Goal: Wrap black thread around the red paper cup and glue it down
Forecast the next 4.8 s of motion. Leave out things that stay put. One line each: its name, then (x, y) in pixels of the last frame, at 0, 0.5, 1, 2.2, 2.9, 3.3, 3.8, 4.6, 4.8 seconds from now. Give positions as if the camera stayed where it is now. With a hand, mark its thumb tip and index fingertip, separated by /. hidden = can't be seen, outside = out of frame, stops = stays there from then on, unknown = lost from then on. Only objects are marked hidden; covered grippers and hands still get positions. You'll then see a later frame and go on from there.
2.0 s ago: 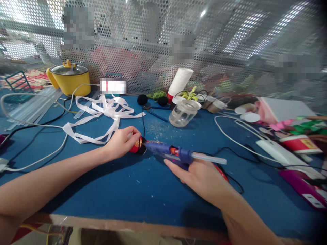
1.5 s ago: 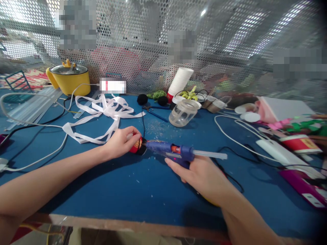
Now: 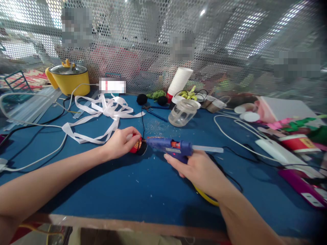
blue hot glue gun: (172, 147) (172, 152) (170, 155) (173, 148) (173, 146) (174, 146) (199, 126) (203, 109) (201, 102)
right hand: (165, 155)/(182, 172) (167, 157)/(174, 171) (165, 160)/(172, 171) (165, 154)/(169, 163) (164, 153)/(172, 164) (164, 154)/(174, 166) (187, 133)/(189, 140) (200, 96)/(196, 107) (206, 96)/(206, 103)

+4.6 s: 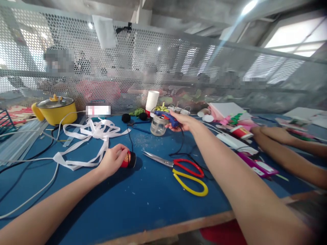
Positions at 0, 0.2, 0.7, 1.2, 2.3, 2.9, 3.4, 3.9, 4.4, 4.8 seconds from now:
red paper cup: (127, 159) (128, 159) (134, 167) (136, 167) (136, 170) (137, 171) (137, 171) (131, 163) (127, 156) (130, 157)
black thread: (131, 142) (131, 142) (131, 143) (132, 145) (138, 143) (136, 146) (133, 151) (133, 146) (130, 140) (130, 141)
left hand: (127, 149)/(128, 153) (127, 149)/(127, 153) (134, 163)/(137, 164) (136, 170)/(140, 171) (136, 159)/(136, 163) (135, 161)/(136, 164) (135, 163)/(136, 165) (131, 149)/(131, 150) (128, 145)/(127, 145) (129, 142)/(128, 141)
right hand: (167, 111)/(167, 120) (170, 112)/(172, 116) (128, 144)/(128, 152) (130, 154)/(132, 156) (139, 142)/(143, 147) (135, 147)/(140, 151) (133, 151)/(137, 154) (135, 144)/(137, 150) (130, 154)/(140, 155) (135, 145)/(141, 154)

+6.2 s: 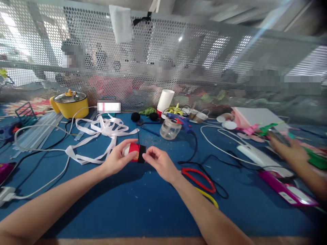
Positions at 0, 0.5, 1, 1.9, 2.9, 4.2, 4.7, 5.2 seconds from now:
red paper cup: (134, 152) (132, 155) (133, 159) (132, 153) stops
blue hot glue gun: (182, 122) (182, 122) (183, 123) (165, 142) (155, 158) stops
left hand: (136, 151)/(138, 142) (133, 147)/(133, 151) (134, 155)/(135, 157) (132, 147)/(132, 149) stops
right hand: (143, 154)/(148, 159) (163, 140)/(163, 146) (182, 120)/(185, 127) (159, 151)/(156, 154) (151, 164)/(155, 171) (153, 162)/(153, 165) (153, 163)/(152, 162) (153, 162)/(153, 166)

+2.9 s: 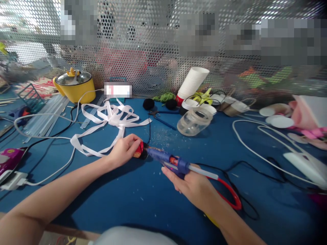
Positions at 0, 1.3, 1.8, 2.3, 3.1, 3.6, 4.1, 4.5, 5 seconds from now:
left hand: (140, 141)/(141, 145) (140, 140)/(141, 144) (140, 141)/(141, 144) (140, 140)/(141, 144) (141, 147)/(143, 148) stops
right hand: (162, 169)/(166, 176) (165, 167)/(164, 168) (165, 168)/(164, 166) (165, 168)/(164, 170) (165, 168)/(168, 176) (167, 169)/(169, 176) (166, 168)/(165, 171) (165, 167)/(171, 181) (164, 163)/(169, 173)

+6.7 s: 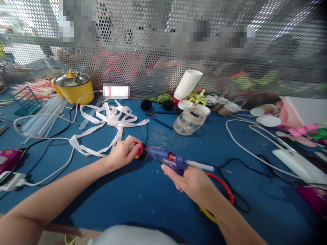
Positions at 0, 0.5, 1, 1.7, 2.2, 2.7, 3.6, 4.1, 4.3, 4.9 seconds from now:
red paper cup: (138, 150) (138, 150) (139, 151) (140, 152) (140, 152) (145, 158) (142, 158) (144, 161) (146, 164) (146, 163)
blue hot glue gun: (169, 159) (167, 162) (170, 158) (219, 117) (209, 116) stops
black thread: (148, 133) (148, 133) (148, 133) (148, 133) (148, 133) (148, 133) (156, 137) (156, 136) (153, 137) (148, 139)
left hand: (138, 145)/(140, 145) (138, 144)/(140, 145) (139, 146)/(141, 146) (139, 146)/(140, 146) (140, 147)/(141, 148) (143, 158)/(149, 157) (143, 148)/(143, 149) (144, 152)/(144, 152) (145, 156)/(146, 156) (142, 159)/(144, 159)
right hand: (162, 165)/(166, 176) (161, 171)/(166, 179) (163, 166)/(167, 175) (205, 117)/(207, 125) (213, 108)/(201, 122) (151, 144)/(154, 162) (154, 136)/(154, 141) (154, 135)/(156, 142) (152, 136)/(156, 144) (147, 140)/(150, 148)

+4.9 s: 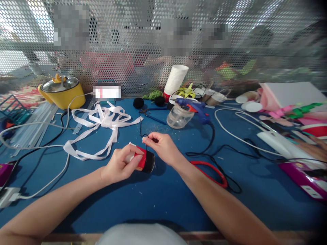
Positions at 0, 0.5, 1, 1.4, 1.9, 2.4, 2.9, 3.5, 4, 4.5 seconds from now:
red paper cup: (143, 160) (143, 159) (142, 160) (139, 157) (132, 147) (139, 147) (134, 153) (135, 154) (134, 151) (133, 150)
blue hot glue gun: (195, 107) (195, 107) (195, 107) (195, 107) (195, 107) (195, 107) (195, 107) (195, 108) (178, 126) (163, 151)
black thread: (143, 137) (141, 138) (140, 139) (140, 136) (139, 130) stops
left hand: (138, 157)/(140, 156) (138, 157)/(141, 157) (138, 157)/(141, 155) (136, 148)/(137, 145) (132, 136)/(131, 133) (138, 149)/(137, 133) (137, 142)/(136, 146) (136, 145)/(136, 147) (132, 141)/(134, 144) (133, 139)/(134, 143)
right hand: (142, 137)/(145, 145) (140, 140)/(146, 148) (139, 142)/(146, 150) (137, 143)/(144, 150) (138, 144)/(147, 148) (147, 147)/(156, 152) (182, 125)/(182, 134) (192, 108)/(195, 115) (171, 139)/(169, 139) (156, 160)/(172, 176)

